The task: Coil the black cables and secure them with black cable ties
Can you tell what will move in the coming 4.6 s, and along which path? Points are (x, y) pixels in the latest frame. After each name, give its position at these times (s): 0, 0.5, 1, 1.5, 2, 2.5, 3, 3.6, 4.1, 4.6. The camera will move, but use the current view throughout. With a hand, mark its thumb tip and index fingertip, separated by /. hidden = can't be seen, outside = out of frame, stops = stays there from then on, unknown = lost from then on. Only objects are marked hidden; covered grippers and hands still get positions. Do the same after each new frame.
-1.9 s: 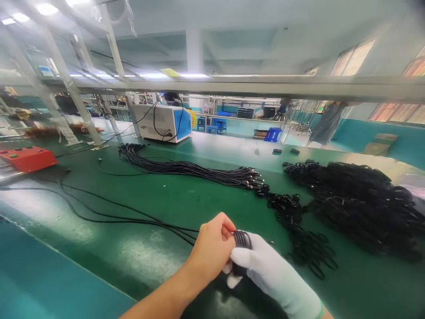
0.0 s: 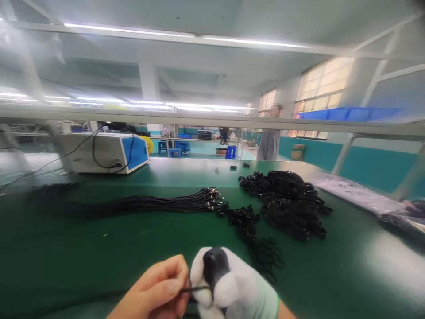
black cable: (216, 265) (207, 273) (207, 269) (215, 277) (205, 279) (195, 273) (194, 273) (191, 275) (190, 283) (187, 283)
black elastic cable tie: (196, 289) (197, 288) (196, 282) (203, 276) hidden hidden hidden hidden hidden hidden
right hand: (215, 305)/(199, 282) (198, 297)/(195, 257) (199, 284)/(198, 269) (217, 303)/(198, 268) (211, 278)/(191, 278) (196, 293)/(191, 258) (193, 293)/(189, 264) (191, 295)/(188, 265) (191, 292)/(182, 274) (184, 302)/(176, 276)

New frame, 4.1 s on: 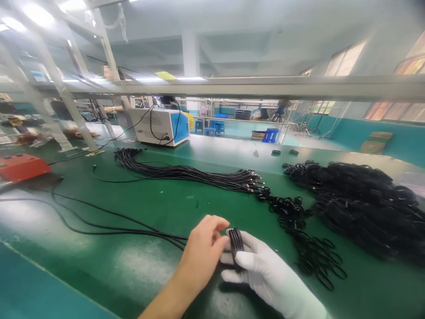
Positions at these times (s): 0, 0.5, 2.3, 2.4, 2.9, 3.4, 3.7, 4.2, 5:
black cable: (106, 227) (106, 227) (106, 227) (106, 227) (106, 227) (168, 241) (208, 216) (262, 233) (269, 262)
left hand: (226, 238)/(233, 234) (221, 237)/(237, 235) (218, 238)/(222, 240) (198, 242)/(201, 244) (172, 238)/(175, 236) (243, 244)/(239, 244) (241, 238)/(250, 252) (240, 233)/(247, 241) (251, 232)/(245, 234)

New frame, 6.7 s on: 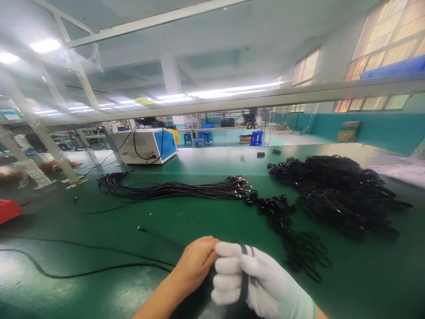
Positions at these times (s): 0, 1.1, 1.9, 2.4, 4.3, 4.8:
black cable: (244, 275) (243, 264) (231, 281) (234, 293) (242, 315) (228, 315)
left hand: (219, 250)/(225, 260) (217, 248)/(223, 259) (231, 284)/(219, 273) (219, 253)/(222, 262) (233, 291)/(253, 285) (223, 284)/(244, 286)
right hand: (244, 264)/(240, 266) (245, 247)/(230, 236) (225, 267)/(220, 271) (227, 281)/(222, 284) outside/(222, 314) (253, 294)/(237, 251)

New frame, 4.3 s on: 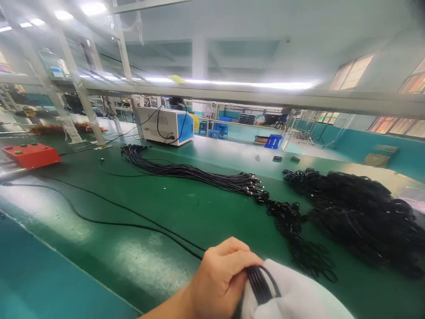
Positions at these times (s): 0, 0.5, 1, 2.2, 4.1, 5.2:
black cable: (260, 285) (248, 282) (243, 256) (237, 261) (264, 243) (269, 244)
left hand: (246, 267)/(266, 267) (236, 259)/(257, 266) (231, 244)/(248, 249) (223, 245)/(232, 251) (237, 281)/(247, 269) (241, 248)/(243, 241)
right hand: (252, 297)/(233, 282) (268, 273)/(251, 236) (232, 277)/(220, 253) (226, 267)/(216, 261) (241, 245)/(233, 228) (269, 267)/(253, 236)

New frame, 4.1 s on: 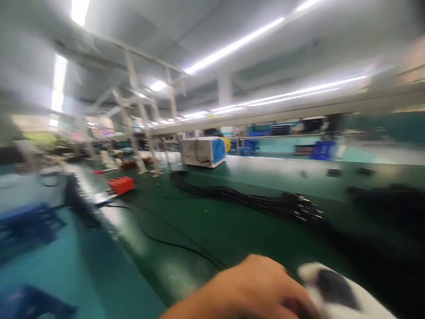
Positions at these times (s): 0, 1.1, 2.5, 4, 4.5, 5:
black cable: (335, 288) (343, 290) (300, 269) outside hidden hidden
black cable: (173, 245) (173, 245) (173, 245) (173, 245) (173, 245) (268, 261)
left hand: outside (302, 288)/(303, 279) (301, 272)/(298, 278) unknown
right hand: (302, 283)/(288, 260) outside/(317, 275) (303, 288)/(289, 264) outside unknown

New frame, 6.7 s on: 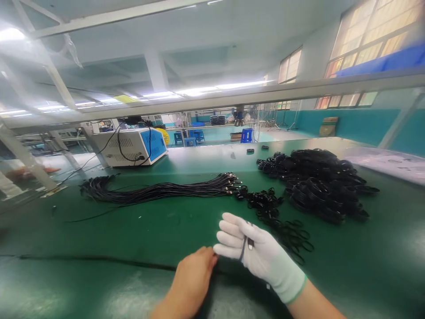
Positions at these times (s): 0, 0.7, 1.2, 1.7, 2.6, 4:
black cable: (243, 248) (238, 266) (233, 277) (239, 259) (232, 269) (229, 299)
left hand: (217, 259)/(221, 268) (210, 252)/(217, 263) (226, 272)/(217, 277) (205, 271)/(211, 279) (206, 261)/(212, 271) (212, 261)/(209, 274)
right hand: (241, 221)/(230, 220) (241, 254)/(231, 251) (227, 272)/(218, 269) (234, 241)/(231, 242) (227, 252)/(216, 245) (216, 279)/(204, 293)

